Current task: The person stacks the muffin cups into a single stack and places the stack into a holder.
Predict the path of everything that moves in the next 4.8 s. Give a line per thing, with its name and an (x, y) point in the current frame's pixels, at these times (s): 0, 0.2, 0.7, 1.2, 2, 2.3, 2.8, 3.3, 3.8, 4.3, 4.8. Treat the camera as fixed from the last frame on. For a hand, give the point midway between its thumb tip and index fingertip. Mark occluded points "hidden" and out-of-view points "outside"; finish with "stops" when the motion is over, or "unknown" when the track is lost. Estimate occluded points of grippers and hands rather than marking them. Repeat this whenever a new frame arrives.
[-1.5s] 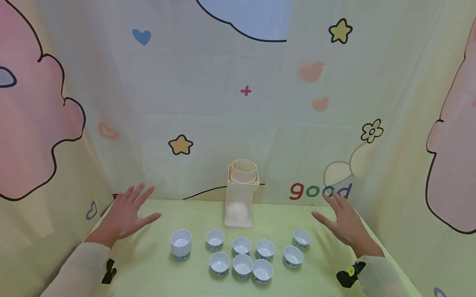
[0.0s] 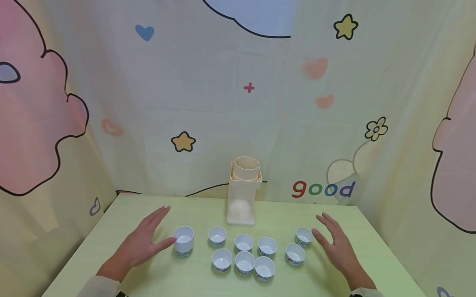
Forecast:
white patterned muffin cup: (295, 254) (295, 254) (295, 254) (295, 254) (295, 253) (295, 254) (295, 253) (295, 254) (296, 254) (292, 252) (285, 250)
left hand: (180, 218) (182, 219) (183, 223) (185, 227) (188, 229) stops
right hand: (312, 217) (311, 218) (310, 225) (304, 233) (295, 244) (294, 244) (293, 244) (293, 244) (292, 245) (289, 242) (282, 240)

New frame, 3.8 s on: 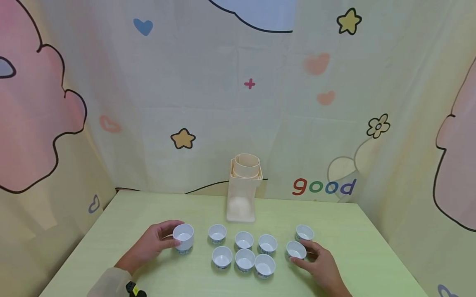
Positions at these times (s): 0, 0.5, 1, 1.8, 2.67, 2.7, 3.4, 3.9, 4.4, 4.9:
white patterned muffin cup: (296, 252) (292, 250) (285, 248) (276, 245) (259, 242) (257, 242) (233, 242) (219, 239) (210, 234) (202, 232)
right hand: (292, 242) (289, 240) (282, 238) (274, 235) (259, 234) (258, 234) (235, 234) (223, 231) (215, 226) (207, 225)

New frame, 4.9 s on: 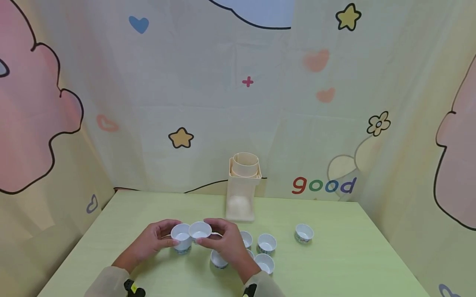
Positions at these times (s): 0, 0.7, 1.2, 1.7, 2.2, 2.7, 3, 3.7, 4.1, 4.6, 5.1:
white patterned muffin cup: (200, 232) (190, 228) (185, 226) (183, 226) (182, 228) (181, 229) (182, 231) stops
right hand: (205, 224) (197, 221) (192, 219) (191, 219) (189, 221) (189, 222) (190, 224) (190, 225) (190, 226) (191, 226) (194, 227)

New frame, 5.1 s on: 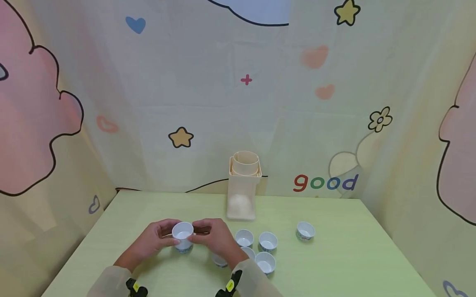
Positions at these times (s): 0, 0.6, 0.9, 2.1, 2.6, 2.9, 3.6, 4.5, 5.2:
right hand: (195, 226) (208, 223) (217, 223) (254, 218) (273, 215) (284, 214) (299, 212) (304, 217) (302, 221)

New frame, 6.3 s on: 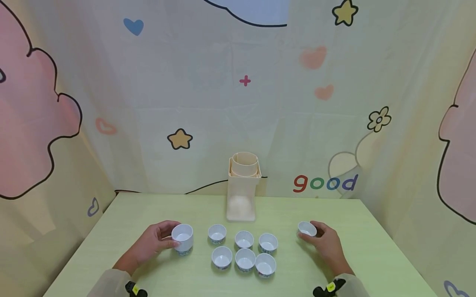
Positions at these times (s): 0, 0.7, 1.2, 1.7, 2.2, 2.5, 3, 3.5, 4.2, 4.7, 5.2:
white patterned muffin cup: (307, 230) (306, 231) (301, 230) (296, 229) (290, 227) (284, 227) (275, 227) (264, 230) (249, 233) (243, 234) (233, 231)
right hand: (302, 223) (301, 221) (297, 220) (292, 218) (287, 218) (281, 219) (273, 219) (263, 222) (249, 226) (243, 226) (234, 224)

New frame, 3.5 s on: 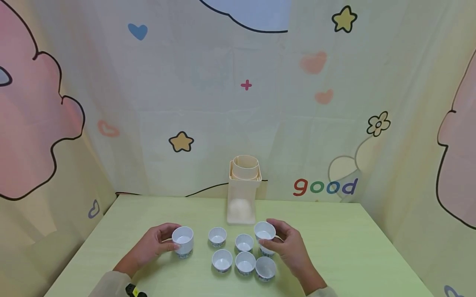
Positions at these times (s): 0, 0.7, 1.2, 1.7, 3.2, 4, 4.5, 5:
white patterned muffin cup: (265, 233) (249, 236) (243, 236) (233, 234) (203, 233) (192, 231) (187, 228) (184, 227)
right hand: (263, 225) (250, 228) (244, 229) (235, 227) (208, 225) (199, 223) (194, 221) (191, 221)

